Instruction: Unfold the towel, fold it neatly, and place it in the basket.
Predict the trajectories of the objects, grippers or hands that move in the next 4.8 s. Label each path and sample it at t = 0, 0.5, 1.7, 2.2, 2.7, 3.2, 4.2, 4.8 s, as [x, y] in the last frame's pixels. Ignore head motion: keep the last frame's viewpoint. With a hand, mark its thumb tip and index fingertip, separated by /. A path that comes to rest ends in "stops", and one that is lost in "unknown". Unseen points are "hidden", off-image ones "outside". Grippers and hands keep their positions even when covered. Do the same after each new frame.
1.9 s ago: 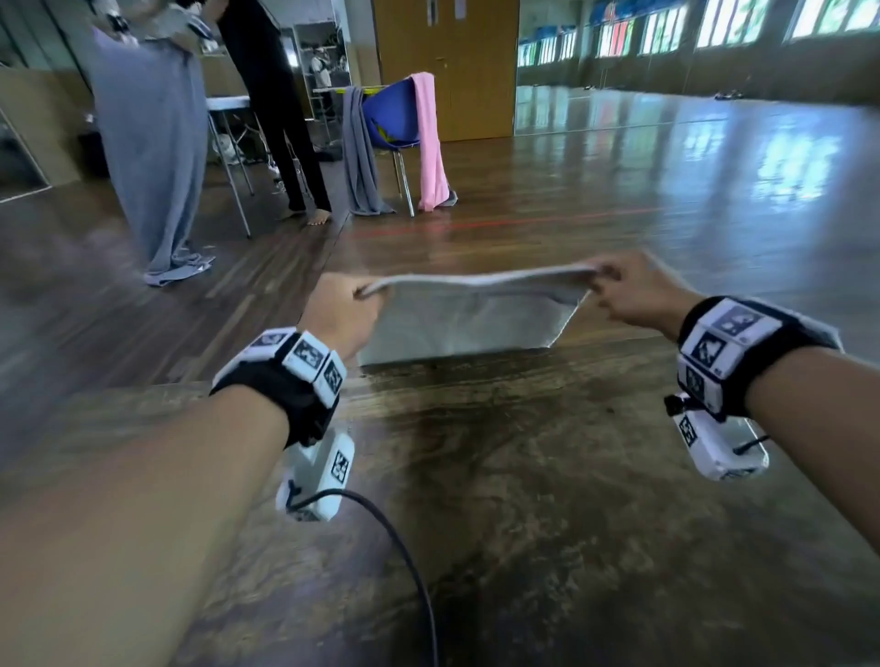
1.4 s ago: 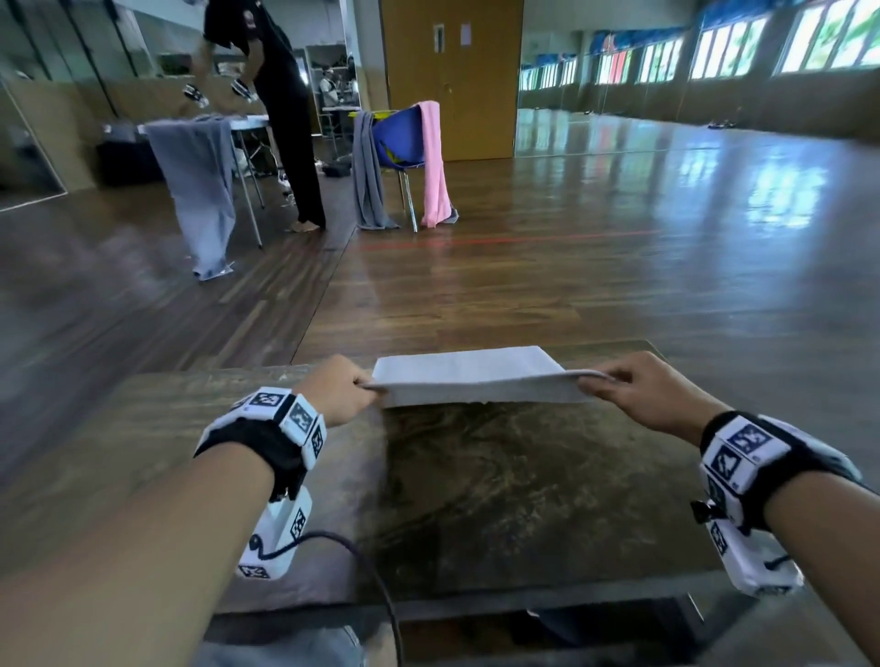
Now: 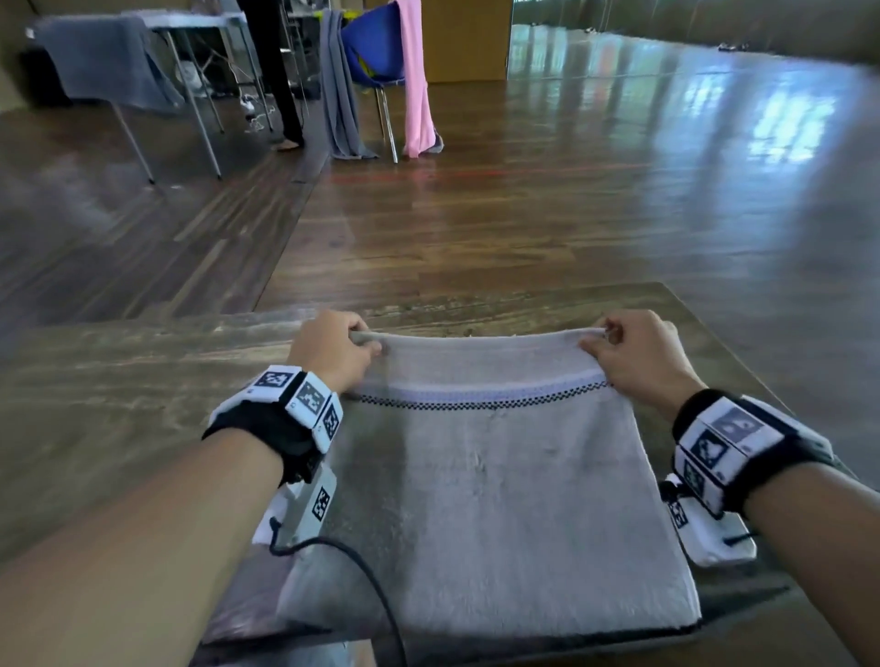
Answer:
light grey towel with checkered stripe: [492, 481] [490, 486] [490, 482] [514, 420] [557, 265] [521, 526] [520, 345] [520, 386]
left hand: [381, 344]/[371, 354] [399, 367]/[392, 372] [385, 337]/[384, 341] [371, 269]/[352, 260] [313, 226]/[326, 224] [351, 480]/[347, 488] [358, 322]/[362, 309] [396, 411]/[358, 431]
right hand: [585, 342]/[603, 357] [562, 352]/[568, 364] [595, 341]/[592, 341] [671, 261]/[675, 268] [821, 221]/[852, 222] [702, 477]/[705, 486] [694, 315]/[698, 310] [661, 414]/[696, 448]

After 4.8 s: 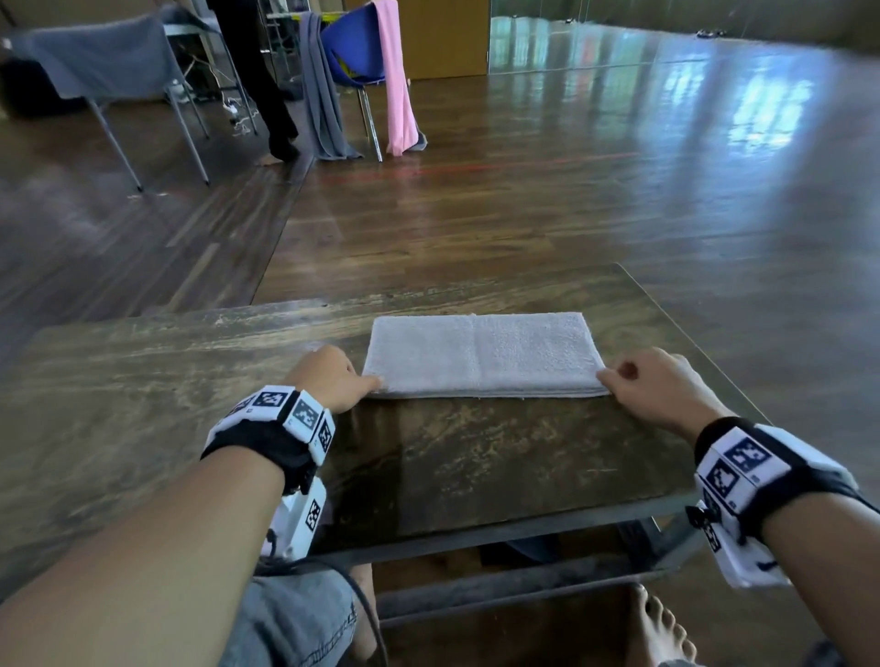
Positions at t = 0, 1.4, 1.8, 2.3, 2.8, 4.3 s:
light grey towel with checkered stripe: [483, 355] [489, 410] [489, 410] [489, 410] [489, 410] [513, 387]
left hand: [379, 382]/[346, 398] [475, 413]/[464, 374] [473, 420]/[456, 372] [457, 441]/[418, 369] [446, 421]/[409, 368] [433, 423]/[448, 416]
right hand: [602, 373]/[630, 399] [482, 413]/[476, 372] [483, 419]/[497, 368] [511, 412]/[556, 356] [501, 391]/[536, 354] [552, 408]/[564, 441]

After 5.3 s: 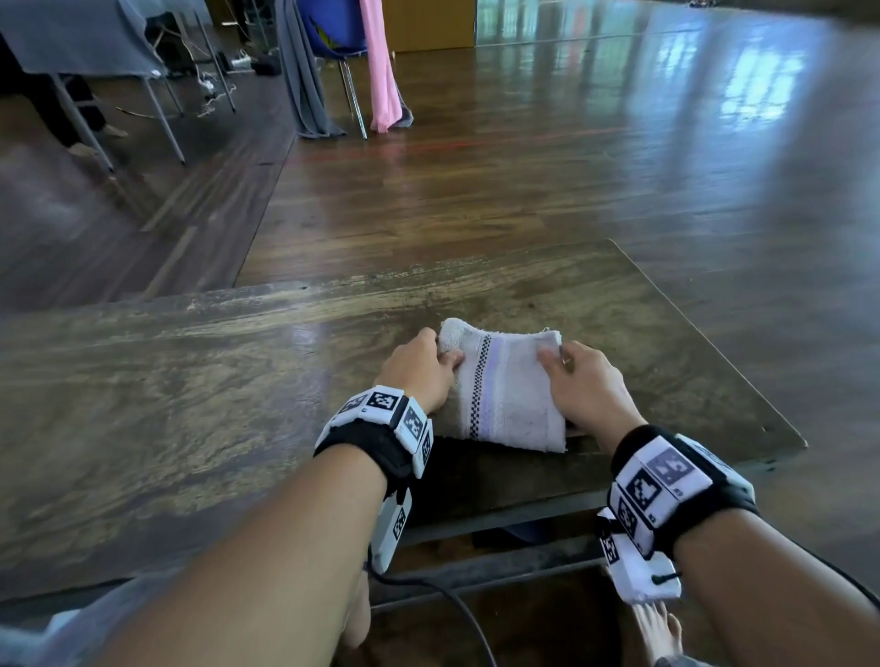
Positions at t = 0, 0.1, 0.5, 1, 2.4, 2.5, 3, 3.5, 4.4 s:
light grey towel with checkered stripe: [503, 388] [504, 386] [498, 390] [458, 385] [480, 399] [480, 399] [480, 399] [480, 399] [444, 342]
left hand: [456, 346]/[434, 360] [457, 343]/[434, 358] [452, 345]/[419, 328] [538, 435]/[506, 381] [473, 383]/[463, 346] [466, 379]/[454, 342] [458, 376]/[441, 337] [444, 379]/[428, 341] [442, 319]/[422, 305]
right hand: [542, 343]/[545, 365] [544, 340]/[547, 366] [541, 353]/[547, 345] [533, 407]/[527, 406] [464, 379]/[477, 344] [468, 375]/[484, 339] [491, 385]/[526, 342] [506, 386]/[542, 345] [492, 303]/[522, 322]

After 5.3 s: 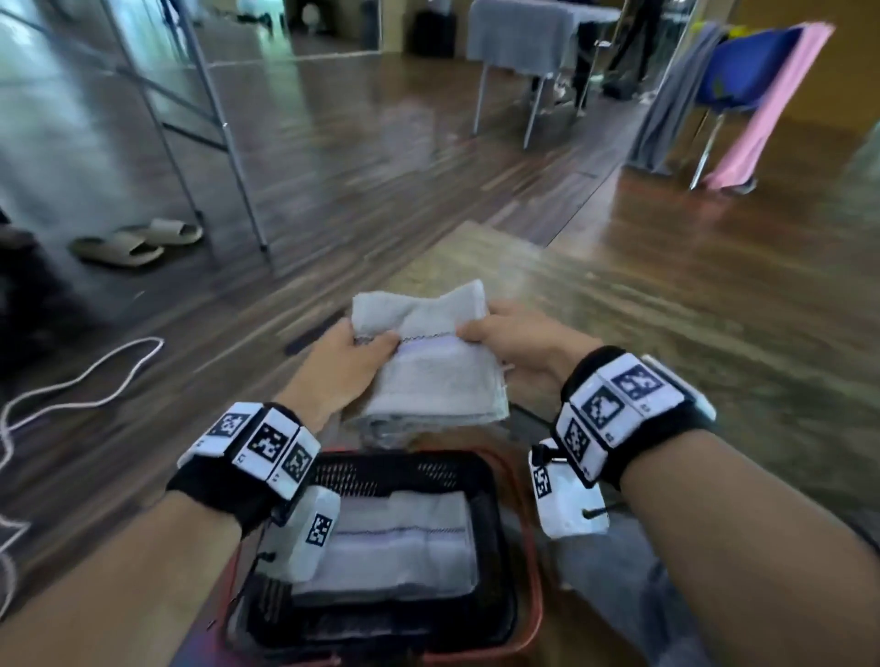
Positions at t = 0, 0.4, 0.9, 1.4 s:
light grey towel with checkered stripe: [429, 358] [399, 516] [427, 525] [426, 526]
left hand: [401, 323]/[403, 321] [369, 507]/[350, 484] [395, 533]/[407, 513] [395, 540]/[404, 498]
right hand: [465, 325]/[453, 325] [432, 502]/[429, 500] [455, 528]/[457, 504] [439, 528]/[445, 501]

